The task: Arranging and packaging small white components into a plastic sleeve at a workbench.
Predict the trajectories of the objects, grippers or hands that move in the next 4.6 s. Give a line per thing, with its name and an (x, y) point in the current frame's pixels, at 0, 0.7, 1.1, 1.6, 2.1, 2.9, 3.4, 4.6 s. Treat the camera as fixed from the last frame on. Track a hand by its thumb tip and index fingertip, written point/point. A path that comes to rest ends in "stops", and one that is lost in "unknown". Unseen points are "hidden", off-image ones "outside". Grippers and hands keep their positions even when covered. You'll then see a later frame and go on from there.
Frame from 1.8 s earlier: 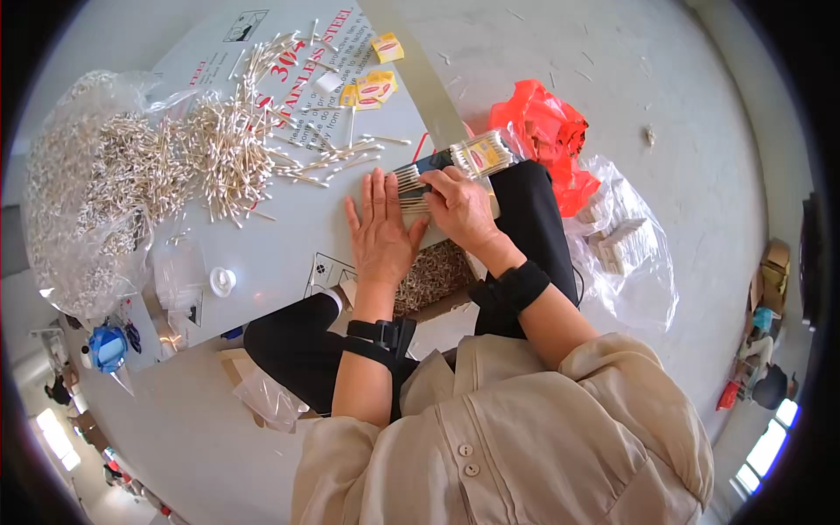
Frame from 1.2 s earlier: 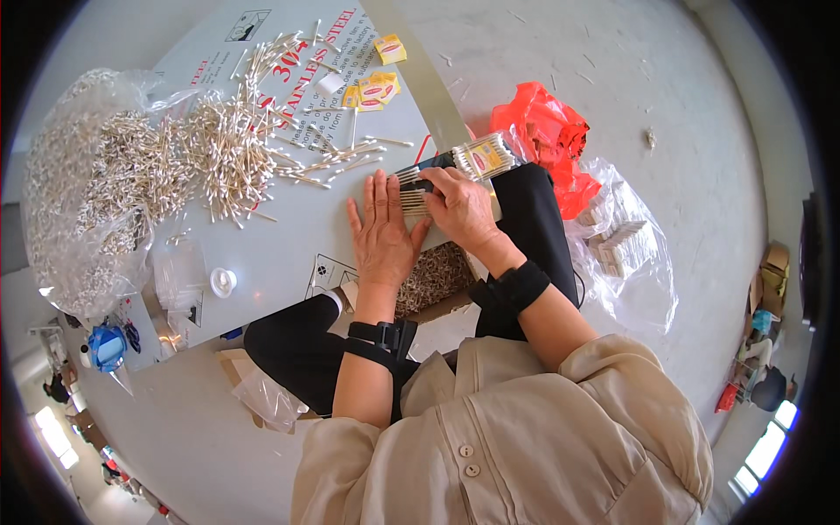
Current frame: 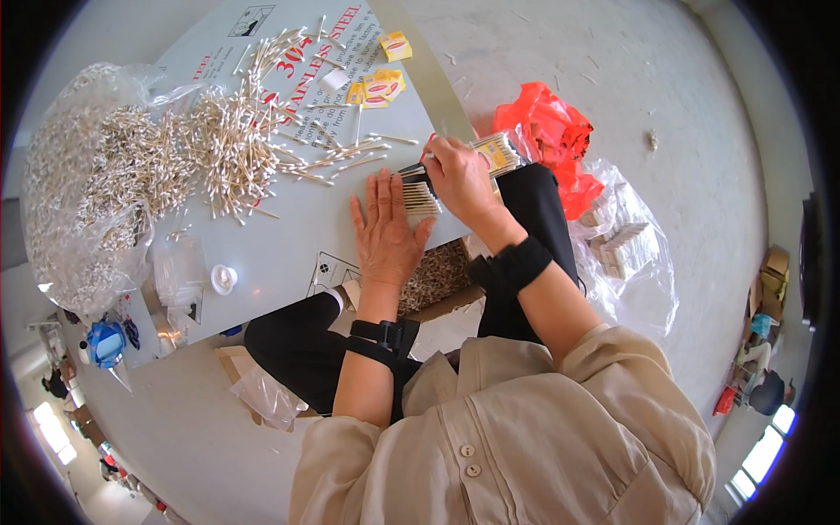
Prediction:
clear plastic sleeve of cotton swabs with yellow label: (496, 154) (496, 154) (496, 154) (496, 154) (496, 154) (514, 151) (511, 149) (487, 159)
row of wooden cotton swabs: (417, 196) (419, 196) (417, 195) (414, 188) (418, 185) (425, 182) (429, 180) (452, 171)
left hand: (427, 219)/(392, 176) (430, 218)/(392, 176) (424, 215)/(392, 176) (374, 183)/(369, 157) (399, 206)/(377, 167) (432, 211)/(405, 168) (434, 210)/(407, 167) (453, 204)/(429, 157)
right hand: (427, 161)/(429, 153) (424, 164)/(421, 158) (443, 158)/(437, 146) (436, 158)/(428, 141) (459, 170)/(451, 142) (444, 193)/(430, 167) (442, 183)/(432, 157) (477, 161)/(467, 135)

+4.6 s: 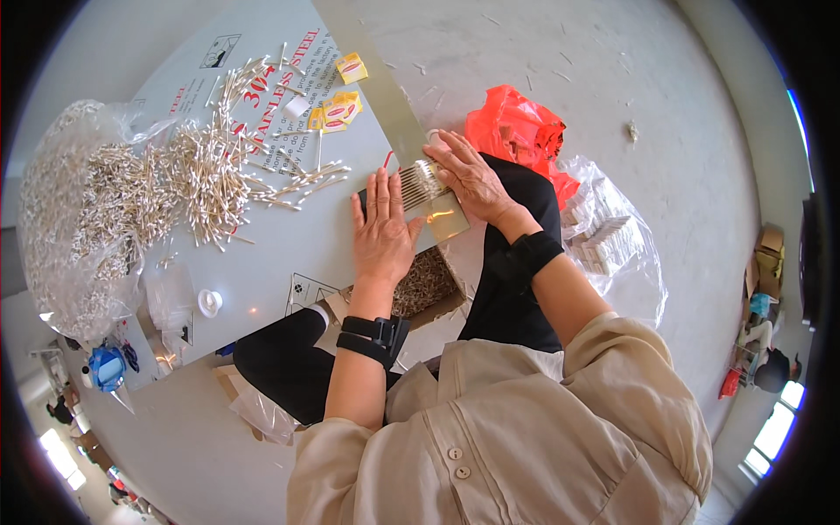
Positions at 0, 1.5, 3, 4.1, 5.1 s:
clear plastic sleeve of cotton swabs with yellow label: (440, 173) hidden (436, 176) (447, 169) (463, 159)
left hand: (419, 217)/(391, 173) (397, 218)/(400, 217) (409, 206)/(409, 205) (412, 163)/(395, 142) (407, 170)/(399, 147)

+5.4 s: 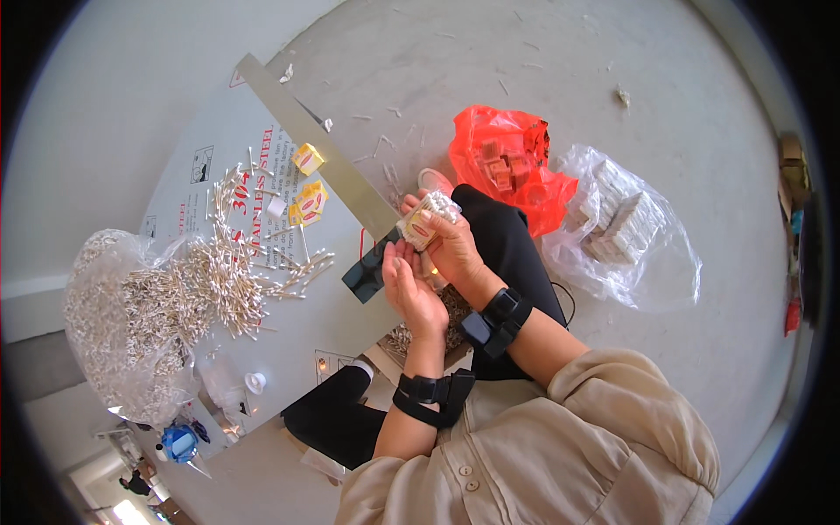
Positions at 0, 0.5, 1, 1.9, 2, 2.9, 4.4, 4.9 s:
clear plastic sleeve of cotton swabs with yellow label: (428, 219) (433, 214) (434, 216) (434, 213) (435, 214) (470, 188) (391, 302) (391, 301)
left hand: (392, 257)/(388, 241) (368, 252)/(385, 232) (370, 255)/(386, 239) (361, 241)/(377, 231) (359, 243)/(380, 233) (377, 251)/(388, 240) (397, 308)/(389, 296) (387, 308)/(379, 309)
right hand: (421, 215)/(419, 193) (418, 217)/(416, 199) (421, 217)/(420, 196) (418, 217)/(417, 199) (420, 215)/(419, 198) (458, 181)/(456, 170) (404, 296)/(405, 288) (411, 300)/(408, 297)

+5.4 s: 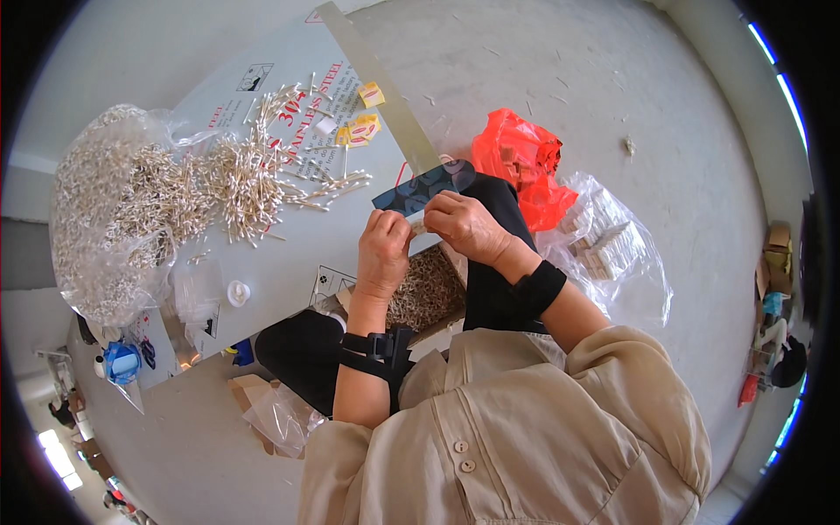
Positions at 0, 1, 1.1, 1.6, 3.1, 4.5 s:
clear plastic sleeve of cotton swabs with yellow label: (417, 227) (417, 226) (417, 226) (415, 226) (409, 221) (391, 206)
right hand: (434, 230)/(434, 224) (437, 233)/(426, 222) (437, 233)/(427, 222) (438, 231)/(433, 224) (422, 230)/(421, 223) (414, 235)/(415, 226)

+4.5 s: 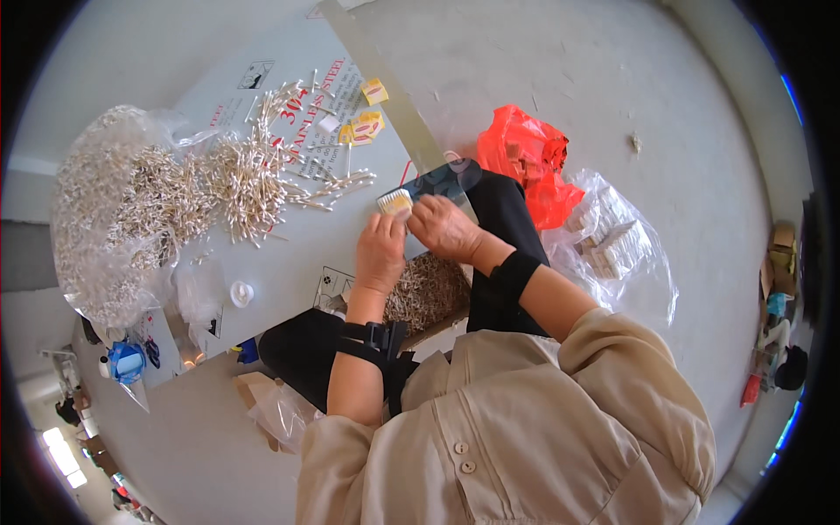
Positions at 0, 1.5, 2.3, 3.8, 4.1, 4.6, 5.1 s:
clear plastic sleeve of cotton swabs with yellow label: (395, 206) (402, 233) (410, 304) (413, 282) (379, 226) (382, 228) (387, 228)
left hand: (397, 234)/(398, 229) (396, 249)/(398, 226) (394, 293)/(390, 293) (383, 273)/(385, 271) (370, 256)/(370, 250) (410, 273)/(398, 229) (404, 264)/(383, 224)
right hand: (418, 235)/(419, 227) (413, 236)/(416, 226) (411, 291)/(417, 285) (417, 264)/(420, 260) (406, 234)/(404, 231) (418, 252)/(415, 247) (398, 232)/(413, 231)

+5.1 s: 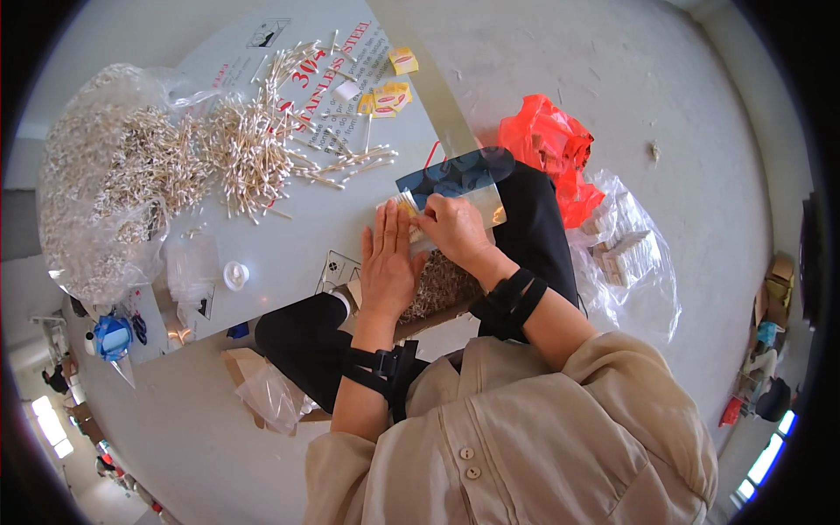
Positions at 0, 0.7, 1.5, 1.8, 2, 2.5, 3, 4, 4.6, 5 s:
clear plastic sleeve of cotton swabs with yellow label: (404, 213) (402, 214) (408, 224) (417, 220) (417, 220) (423, 222) (415, 221) (418, 217) (412, 206) (413, 204)
left hand: (419, 253)/(401, 208) (401, 219)/(387, 217) (424, 229)/(409, 211) (407, 213)/(409, 209) (410, 214)/(412, 211) (409, 250)/(401, 199) (416, 229)/(412, 212) (411, 205)/(415, 202) (403, 207)/(406, 195) (404, 208)/(401, 194)
right hand: (416, 218)/(432, 218) (406, 216)/(421, 212) (417, 227)/(414, 211) (419, 227)/(413, 211) (420, 229)/(413, 213) (424, 209)/(428, 201) (428, 205)/(420, 208) (420, 198)/(421, 210) (423, 205)/(417, 196) (431, 199)/(429, 193)

